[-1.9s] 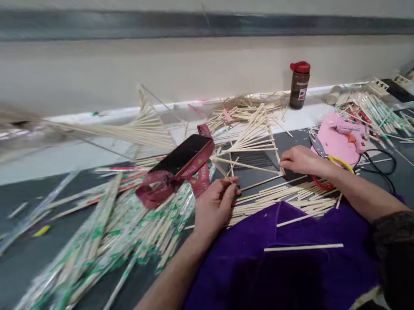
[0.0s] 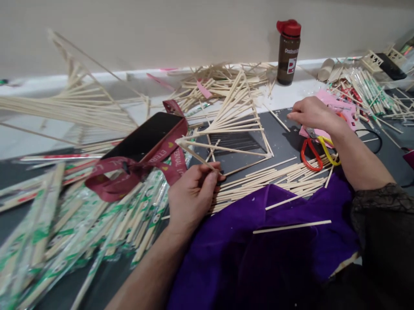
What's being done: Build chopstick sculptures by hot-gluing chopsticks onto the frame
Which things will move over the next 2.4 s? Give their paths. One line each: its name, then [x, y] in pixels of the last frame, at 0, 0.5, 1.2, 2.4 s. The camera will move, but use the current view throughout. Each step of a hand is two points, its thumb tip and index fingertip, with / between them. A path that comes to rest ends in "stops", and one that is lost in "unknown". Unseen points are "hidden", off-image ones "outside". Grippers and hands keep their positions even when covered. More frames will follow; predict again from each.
left hand: [216, 171]/[218, 166] [205, 175]/[206, 168] [212, 184]/[217, 180] [191, 182]/[194, 183]
right hand: [290, 116]/[294, 121] [287, 158]/[289, 164] [285, 164]/[284, 168] [267, 153]/[278, 156]

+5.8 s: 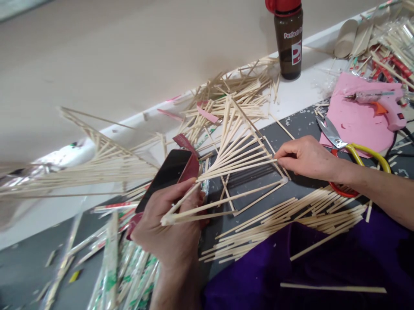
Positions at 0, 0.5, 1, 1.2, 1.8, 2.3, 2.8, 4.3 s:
right hand: [279, 160]/[274, 167] [278, 162]/[278, 169] [278, 163]/[275, 171] [277, 163]/[276, 170] [275, 162]/[275, 168] [275, 162]/[275, 168] [275, 161]/[275, 168] [281, 157]/[282, 162]

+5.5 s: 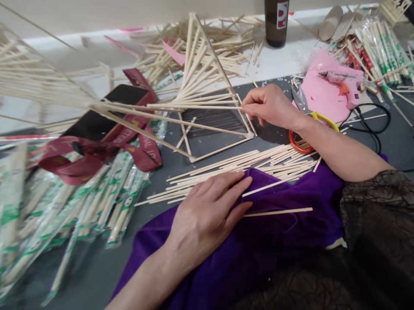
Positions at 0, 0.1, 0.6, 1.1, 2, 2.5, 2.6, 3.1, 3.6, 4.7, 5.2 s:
purple cloth: [259, 228] [257, 229] [259, 249] [250, 235] stops
left hand: [245, 200]/[249, 181] [251, 207]/[256, 193] [250, 223]/[262, 215] [220, 194]/[229, 188] [140, 175]/[140, 166] unknown
right hand: [245, 110]/[245, 117] [245, 110]/[246, 118] [245, 112]/[246, 118] [243, 111]/[246, 118] [243, 112]/[245, 118] [241, 114]/[242, 122] [241, 114]/[242, 122] [240, 115]/[240, 124] [238, 113]/[239, 122] [237, 113]/[236, 116] [237, 113]/[237, 117]

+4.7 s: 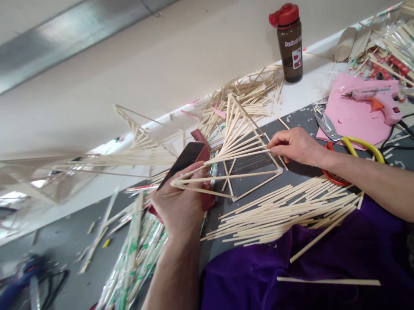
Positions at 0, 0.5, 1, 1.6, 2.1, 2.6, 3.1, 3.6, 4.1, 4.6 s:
wooden chopstick: [238, 157] [237, 156] [237, 156] [240, 128] outside [233, 281] [242, 309] [242, 308] [224, 286] [140, 309]
red and yellow scissors: [338, 143] [338, 143] [338, 143] [338, 143] [338, 143] [338, 143] [338, 143] [343, 139] [382, 101] [286, 202]
right hand: [271, 151]/[270, 154] [271, 151]/[272, 154] [274, 151]/[275, 152] [278, 137]/[281, 136] [272, 221]/[275, 224] [258, 230]/[260, 223] [276, 221]/[262, 196] [351, 148]/[356, 140] [392, 124]/[378, 122] [297, 271]/[297, 201]

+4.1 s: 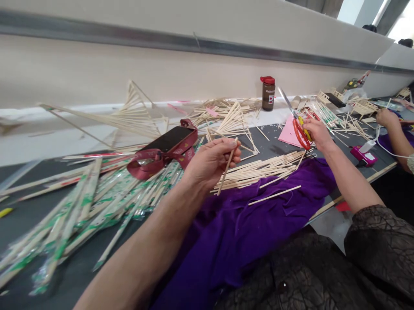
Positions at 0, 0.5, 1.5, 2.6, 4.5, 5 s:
wooden chopstick: [226, 169] [198, 155] [201, 143] [210, 137] hidden [212, 137]
red and yellow scissors: [297, 120] [262, 133] [238, 146] stops
left hand: [240, 145]/[238, 146] [208, 129]/[206, 133] [201, 139]/[202, 138] [211, 138]/[211, 144] unknown
right hand: [300, 128]/[298, 129] [263, 150]/[264, 138] [241, 157]/[238, 143] [243, 151]/[239, 142] [243, 150]/[241, 138] [240, 156]/[242, 139]

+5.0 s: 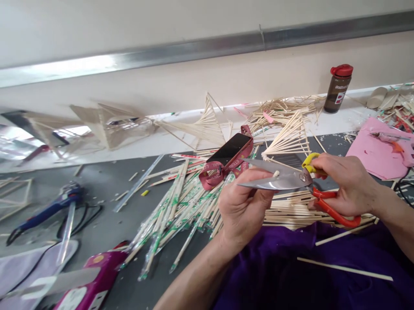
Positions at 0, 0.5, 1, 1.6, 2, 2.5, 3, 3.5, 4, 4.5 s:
wooden chopstick: [275, 176] [275, 175] [274, 171] [279, 169] [280, 170] [278, 168] [276, 166] [279, 170] [278, 168] [276, 166]
red and yellow scissors: [303, 178] [304, 178] [304, 175] [308, 174] [312, 174] [312, 173] [306, 172] [304, 174] [305, 173] [302, 170]
left hand: [273, 185]/[273, 181] [275, 182]/[275, 182] [272, 176]/[273, 178] [275, 178]/[280, 178] [278, 177]/[284, 185] [277, 176]/[281, 180] [273, 174]/[275, 173] [278, 176]/[280, 186] [277, 174]/[279, 179] [277, 172]/[276, 176]
right hand: [306, 202]/[310, 175] [307, 198]/[312, 178] [313, 188]/[314, 177] [310, 198]/[316, 175] [315, 190]/[317, 175] [318, 186]/[319, 174] [307, 192]/[315, 173] [306, 195]/[312, 175] [313, 186]/[312, 175] [304, 193]/[310, 170]

